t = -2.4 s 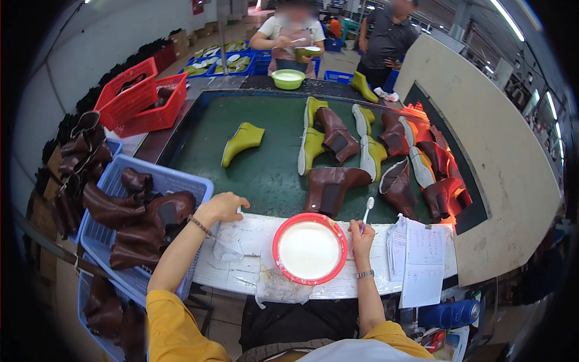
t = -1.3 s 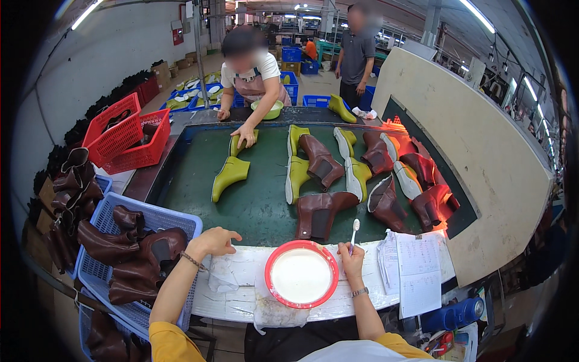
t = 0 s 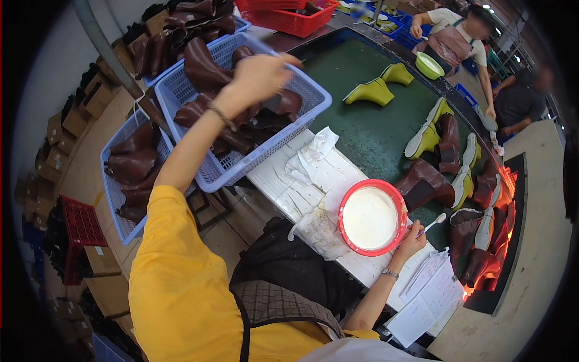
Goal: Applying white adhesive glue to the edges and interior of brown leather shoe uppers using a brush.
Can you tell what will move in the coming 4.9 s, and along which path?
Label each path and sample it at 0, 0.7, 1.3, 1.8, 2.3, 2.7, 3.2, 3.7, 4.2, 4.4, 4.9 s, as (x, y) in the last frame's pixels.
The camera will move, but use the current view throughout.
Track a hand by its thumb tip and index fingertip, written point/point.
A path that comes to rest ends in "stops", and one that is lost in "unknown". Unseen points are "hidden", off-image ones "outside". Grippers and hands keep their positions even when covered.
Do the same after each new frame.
white glue toothbrush: (432, 224) (424, 220) (424, 220) (426, 219) (426, 220) (424, 213) (424, 220) (422, 217) (404, 222) (392, 231) (400, 224)
brown leather shoe upper: (204, 66) (169, 41) (292, 148) (295, 176) (296, 164) (291, 165) (298, 162) (291, 164) (297, 159) (298, 168) (327, 216)
left hand: (282, 75)/(283, 68) (158, 59)/(154, 60) (260, 152)/(259, 145) (271, 158)/(278, 155) (277, 154)/(280, 153) (278, 150)/(277, 147) (272, 147)/(275, 152) (278, 152)/(269, 149) (297, 152)/(289, 110) (288, 157)/(289, 141) (325, 201)/(330, 190)
right hand: (416, 220)/(408, 228) (410, 219)/(402, 225) (408, 219)/(401, 225) (412, 218)/(403, 225) (411, 219)/(404, 225) (410, 215)/(403, 221) (409, 217)/(403, 223) (409, 217)/(401, 221) (402, 237)/(409, 232) (397, 244)/(402, 239) (404, 239)/(408, 234)

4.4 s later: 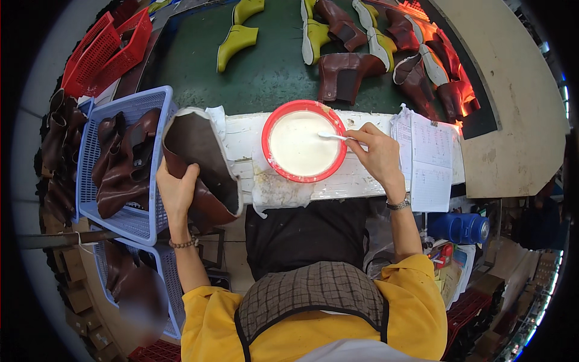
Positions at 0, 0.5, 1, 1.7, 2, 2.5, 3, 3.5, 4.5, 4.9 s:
white glue toothbrush: (334, 137) (330, 128) (298, 145) (334, 142) (330, 139) (308, 100) (296, 146) (346, 142) (331, 134) (297, 140)
brown leather shoe upper: (201, 168) (246, 188) (235, 166) (225, 150) (219, 148) (261, 145) (222, 90) (205, 139) (196, 166) (235, 190)
left hand: (193, 165)/(184, 152) (241, 173)/(241, 158) (228, 151)/(225, 140) (234, 202)/(211, 148) (224, 197)/(206, 152) (244, 209)/(228, 164) (236, 148)/(200, 110) (223, 186)/(192, 148) (191, 218)/(187, 179) (189, 218)/(198, 174)
right hand: (348, 144)/(349, 135) (346, 137)/(345, 129) (316, 148)/(316, 138) (349, 144)/(353, 141) (345, 147)/(347, 141) (325, 112)/(327, 105) (315, 150)/(315, 139) (357, 135)/(361, 147) (348, 137)/(347, 131) (326, 135)/(323, 123)

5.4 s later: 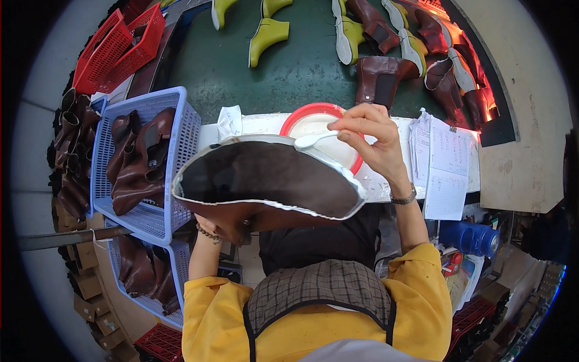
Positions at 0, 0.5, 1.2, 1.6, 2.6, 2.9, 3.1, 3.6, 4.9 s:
white glue toothbrush: (319, 137) (280, 154) (386, 113) (402, 108) (389, 110) (387, 102) (351, 120) (335, 138) (352, 147)
brown leather shoe upper: (267, 186) (312, 215) (295, 23) (315, 27) stops
brown leather shoe upper: (137, 267) (137, 267) (137, 267) (137, 267) (108, 287) (215, 241) (265, 195) (279, 194) (249, 157)
left hand: (212, 206)/(237, 170) (248, 196)/(285, 170) (300, 49)/(288, 35) (315, 46)/(318, 28) (104, 307)/(100, 311) (199, 221)/(200, 193) (257, 177)/(256, 169) (281, 170)/(278, 166) (258, 214)/(223, 150)
right hand: (338, 138)/(335, 129) (306, 140)/(299, 131) (383, 127)/(379, 127) (398, 118)/(392, 119) (391, 123)/(383, 127) (388, 116)/(381, 114) (370, 126)/(372, 124) (356, 140)/(354, 131) (368, 154)/(370, 149)

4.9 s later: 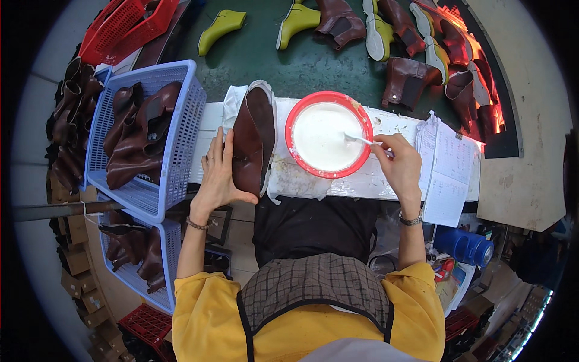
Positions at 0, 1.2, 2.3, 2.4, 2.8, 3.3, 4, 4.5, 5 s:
white glue toothbrush: (360, 140) (345, 143) (351, 128) (330, 133) (340, 137) (309, 137) (375, 144) (350, 125) (317, 151)
brown leather shoe upper: (253, 140) (272, 116) (273, 159) (278, 171) (297, 175) (327, 201) (279, 166) (281, 91) (260, 65)
left hand: (257, 200)/(228, 131) (269, 166)/(249, 132) (223, 184)/(229, 159) (224, 183)/(229, 160) (240, 191)/(253, 167) (273, 207)/(293, 189) (219, 173)/(220, 147) (265, 141)/(248, 112) (253, 116)/(238, 93)
right hand: (375, 148)/(377, 144) (354, 151)/(357, 141) (367, 134)/(367, 124) (355, 133)/(355, 125) (359, 137)/(358, 128) (334, 132)/(333, 120) (380, 149)/(383, 140) (369, 137)/(371, 124) (342, 159)/(340, 149)

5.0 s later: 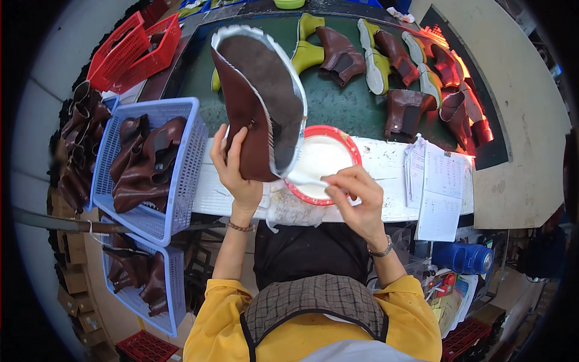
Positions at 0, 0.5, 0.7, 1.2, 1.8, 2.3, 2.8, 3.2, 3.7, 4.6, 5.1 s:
white glue toothbrush: (312, 180) (383, 136) (384, 135) (385, 138) (385, 138) (318, 181) (352, 167) (330, 169) (357, 166) (328, 170) (298, 164)
brown leather shoe upper: (261, 104) (315, 89) (323, 92) (344, 98) stops
brown leather shoe upper: (166, 137) (166, 137) (166, 137) (169, 141) (133, 136) (284, 239) (274, 218) (282, 208) (281, 203) (267, 195) (278, 221)
left hand: (255, 149)/(241, 128) (284, 113)/(292, 111) (293, 115)/(287, 104) (156, 138)/(141, 136) (120, 146)/(96, 133) (251, 227)/(262, 194) (266, 205)/(266, 195) (275, 190)/(276, 177) (277, 207)/(275, 172) (262, 183)/(259, 159) (271, 211)/(275, 182)
right hand: (334, 186)/(332, 177) (380, 148)/(377, 148) (381, 148)/(379, 146) (382, 152)/(380, 150) (384, 151)/(381, 150) (304, 213)/(300, 197) (365, 174)/(366, 167) (349, 169)/(347, 160) (317, 185)/(318, 182) (342, 173)/(343, 165) (315, 165)/(314, 156)

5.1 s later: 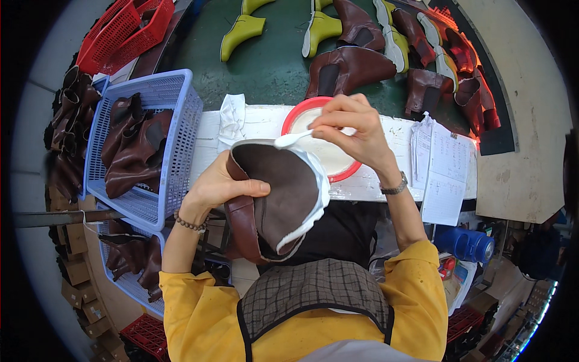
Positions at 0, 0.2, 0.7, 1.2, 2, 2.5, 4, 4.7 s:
white glue toothbrush: (299, 137) (319, 114) (357, 145) (368, 140) (336, 109) (342, 109) (333, 132) (321, 145)
brown leather shoe upper: (276, 199) (261, 180) (243, 137) (230, 124) (262, 132) (262, 98) (278, 173) (293, 190)
left hand: (268, 189)/(272, 156) (253, 169)/(253, 139) (258, 189)/(224, 137) (215, 168)/(194, 137) (264, 203)/(194, 162) (247, 160)/(177, 151) (215, 164)/(224, 162) (235, 180)/(245, 168)
right hand: (316, 137)/(316, 127) (336, 123)/(336, 116) (371, 153)/(374, 151) (380, 152)/(381, 150) (350, 115)/(352, 105) (356, 122)/(359, 110) (352, 136)/(353, 126) (339, 142)/(339, 130)

